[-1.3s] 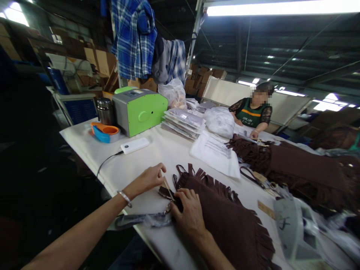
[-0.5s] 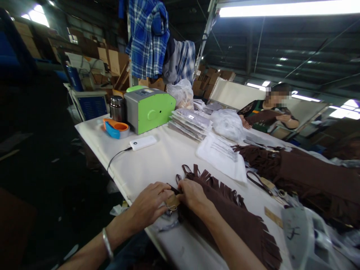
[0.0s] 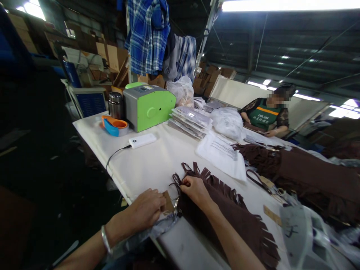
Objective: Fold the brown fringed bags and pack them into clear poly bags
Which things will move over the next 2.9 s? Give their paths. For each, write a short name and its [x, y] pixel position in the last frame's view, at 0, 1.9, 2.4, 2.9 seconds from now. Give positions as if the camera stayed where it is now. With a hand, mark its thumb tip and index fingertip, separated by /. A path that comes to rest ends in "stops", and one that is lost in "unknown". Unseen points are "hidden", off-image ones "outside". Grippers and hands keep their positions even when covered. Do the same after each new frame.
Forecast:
brown fringed bag: [228, 219] [216, 187] [207, 195] [232, 227]
left hand: [159, 209]/[162, 213] [211, 175]/[209, 169] [207, 171]/[207, 169] [226, 196]/[230, 199]
right hand: [184, 186]/[182, 186] [229, 195]/[206, 182] [199, 210]/[192, 198] [196, 220]/[195, 206]

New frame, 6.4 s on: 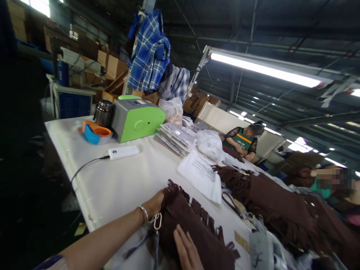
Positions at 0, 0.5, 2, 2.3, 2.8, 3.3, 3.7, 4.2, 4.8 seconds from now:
brown fringed bag: [194, 229] [200, 252] [202, 250] [204, 254] stops
brown cardboard hang tag: hidden hidden [157, 247] [157, 247] [157, 247] [157, 247] [157, 247] [157, 247] [151, 257]
plastic-wrapped bag strap: [156, 251] [156, 251] [174, 199] [196, 232] [202, 238] outside [164, 257] [173, 264] outside
right hand: [176, 253]/[173, 235] [195, 263]/[190, 260] [158, 209]/[160, 197] [169, 217]/[165, 216] [180, 222]/[176, 219] outside outside/[151, 263] outside/[173, 261] [167, 225]/[164, 227]

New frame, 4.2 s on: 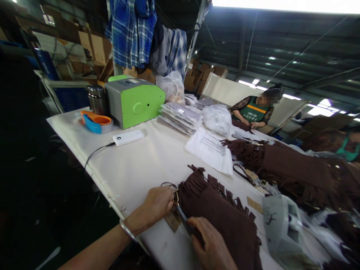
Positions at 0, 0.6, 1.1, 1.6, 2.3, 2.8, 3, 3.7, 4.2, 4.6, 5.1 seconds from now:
brown cardboard hang tag: [173, 221] [165, 226] [163, 225] [164, 223] [156, 217] [157, 216] [157, 216] [194, 196] [199, 192] [197, 184] [193, 185]
plastic-wrapped bag strap: [188, 227] [187, 236] stops
left hand: [169, 200]/[170, 201] [160, 207]/[161, 204] [160, 208]/[161, 209] [162, 208]/[160, 210] [162, 198]/[160, 201] [163, 198]/[159, 201] [164, 198]/[159, 202] [199, 184]/[194, 186] [196, 186]/[189, 178] [180, 184]/[179, 180] [188, 182]/[182, 188]
right hand: [199, 237]/[187, 226] [179, 198]/[176, 199] [184, 189]/[178, 191] [189, 203]/[187, 200] [195, 200]/[188, 198] [208, 211]/[199, 214] [201, 202]/[196, 205] [225, 222]/[221, 224] [195, 204]/[193, 200] [200, 181]/[201, 185] [253, 220]/[253, 217]

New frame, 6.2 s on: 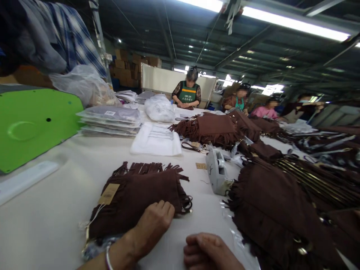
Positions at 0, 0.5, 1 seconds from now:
left hand: [163, 216]/[171, 214] [156, 212]/[168, 209] [161, 207]/[165, 188]

